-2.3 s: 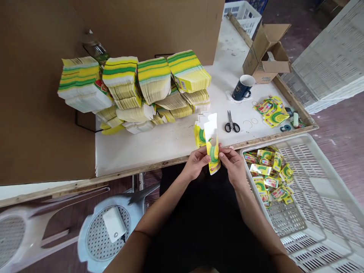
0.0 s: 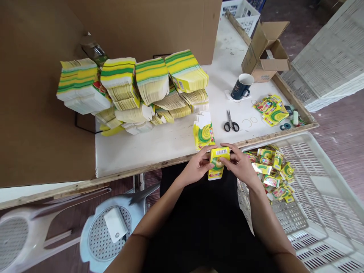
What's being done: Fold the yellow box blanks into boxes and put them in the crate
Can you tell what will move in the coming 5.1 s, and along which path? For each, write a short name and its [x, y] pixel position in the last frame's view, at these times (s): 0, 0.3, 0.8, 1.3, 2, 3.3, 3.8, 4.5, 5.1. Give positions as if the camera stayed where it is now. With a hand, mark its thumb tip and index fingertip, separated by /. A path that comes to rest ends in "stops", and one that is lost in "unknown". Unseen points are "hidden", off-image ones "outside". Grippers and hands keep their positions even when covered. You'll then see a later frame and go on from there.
yellow box blank: [205, 133] [205, 133] [205, 133] [198, 126] [211, 140] [210, 152] [205, 156] [207, 164] [204, 165]
left hand: [219, 166]/[219, 147] [218, 165]/[217, 147] [221, 163]/[221, 147] [193, 135]/[191, 125] [206, 162]/[215, 157] [213, 164]/[218, 147] [205, 157]/[211, 151] [206, 167]/[210, 152] [205, 165]/[208, 150]
right hand: [220, 157]/[219, 145] [218, 156]/[216, 145] [229, 154]/[225, 149] [239, 152]/[236, 147] [215, 148]/[217, 154] [211, 159]/[217, 152] [206, 160]/[213, 156] [214, 157]/[213, 153] [212, 158]/[210, 149]

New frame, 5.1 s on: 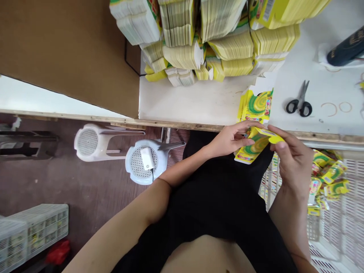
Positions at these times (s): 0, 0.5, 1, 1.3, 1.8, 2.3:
yellow box blank: [256, 144] [256, 143] [254, 150] [257, 148] [280, 149] hidden
left hand: [260, 144]/[267, 129] [263, 144]/[269, 126] [258, 148]/[267, 131] [263, 147]/[269, 129] [282, 143]/[287, 120] [251, 121]/[255, 118]
right hand: [272, 139]/[269, 128] [257, 139]/[266, 137] [269, 141]/[271, 135] [266, 140]/[267, 141] [277, 143]/[298, 130] unknown

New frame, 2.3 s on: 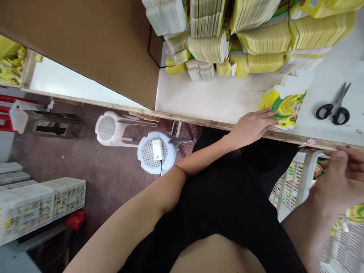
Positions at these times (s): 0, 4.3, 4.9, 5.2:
yellow box blank: hidden [288, 106] [302, 133] [306, 140]
left hand: [272, 124]/[277, 121] [277, 127]/[288, 125] [288, 132]/[307, 107] [299, 148]/[319, 126]

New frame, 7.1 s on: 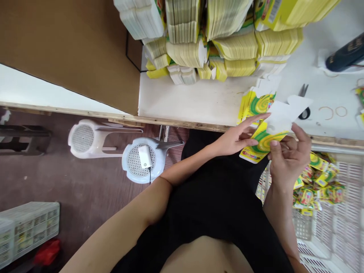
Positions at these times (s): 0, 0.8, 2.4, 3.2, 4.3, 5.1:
yellow box blank: [267, 135] [259, 144] outside hidden hidden hidden
yellow box blank: [260, 102] [260, 102] [262, 106] [261, 125] [262, 143] [259, 146]
left hand: [264, 145]/[270, 119] [262, 150]/[271, 131] [254, 127]/[264, 121] [252, 133]/[270, 135] [261, 151]/[261, 134] [263, 151]/[272, 130]

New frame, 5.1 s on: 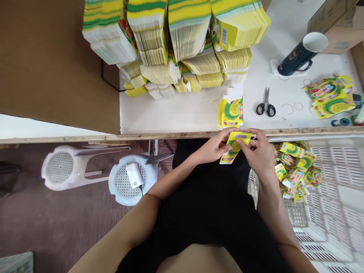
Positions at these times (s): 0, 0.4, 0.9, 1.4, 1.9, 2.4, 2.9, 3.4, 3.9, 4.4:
yellow box blank: [232, 109] [232, 109] [234, 111] [242, 132] [235, 135] [239, 142] [240, 150] [239, 148] [242, 150] [239, 148]
left hand: [238, 150]/[243, 130] [247, 152]/[250, 133] [227, 128]/[235, 125] [235, 136]/[244, 126] [235, 134]/[236, 131] [238, 146]/[236, 129] [240, 152]/[241, 131] [239, 151]/[245, 134] [241, 153]/[248, 135] [243, 149]/[245, 132]
right hand: [236, 140]/[242, 132] [249, 138]/[249, 132] [277, 138]/[273, 138] [244, 142]/[249, 139] [238, 141]/[238, 143] [246, 140]/[248, 130] [260, 137]/[260, 131] [238, 145]/[244, 134] [244, 145]/[244, 131] [239, 142]/[243, 131]

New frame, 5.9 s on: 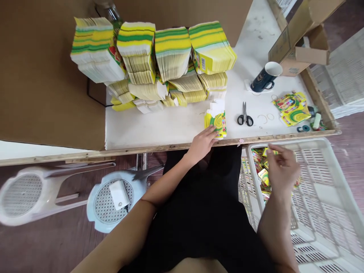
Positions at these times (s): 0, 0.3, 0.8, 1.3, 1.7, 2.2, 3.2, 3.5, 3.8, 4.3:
yellow box blank: [217, 122] [233, 135] [225, 144] [228, 143] [231, 155] [233, 162] [231, 162] hidden hidden hidden
yellow box blank: hidden [216, 122] [216, 122] [216, 122] [216, 122] [216, 122] [216, 122] [217, 122] [217, 122] [229, 140]
left hand: [217, 139]/[221, 132] [223, 157]/[232, 153] [223, 153]/[235, 142] [227, 146]/[222, 134] [231, 158]/[230, 143] [233, 164]/[233, 142] [233, 162]/[235, 144] [220, 143]/[225, 130] [217, 140]/[223, 136] [224, 147]/[228, 132]
right hand: [268, 149]/[268, 144] [237, 141]/[235, 141] [228, 148]/[230, 145] [230, 148]/[232, 150] [237, 152]/[239, 142] [246, 149]/[246, 143] [237, 150]/[237, 145] [276, 148]/[280, 147] [252, 144]/[248, 144] [236, 147]/[238, 144]

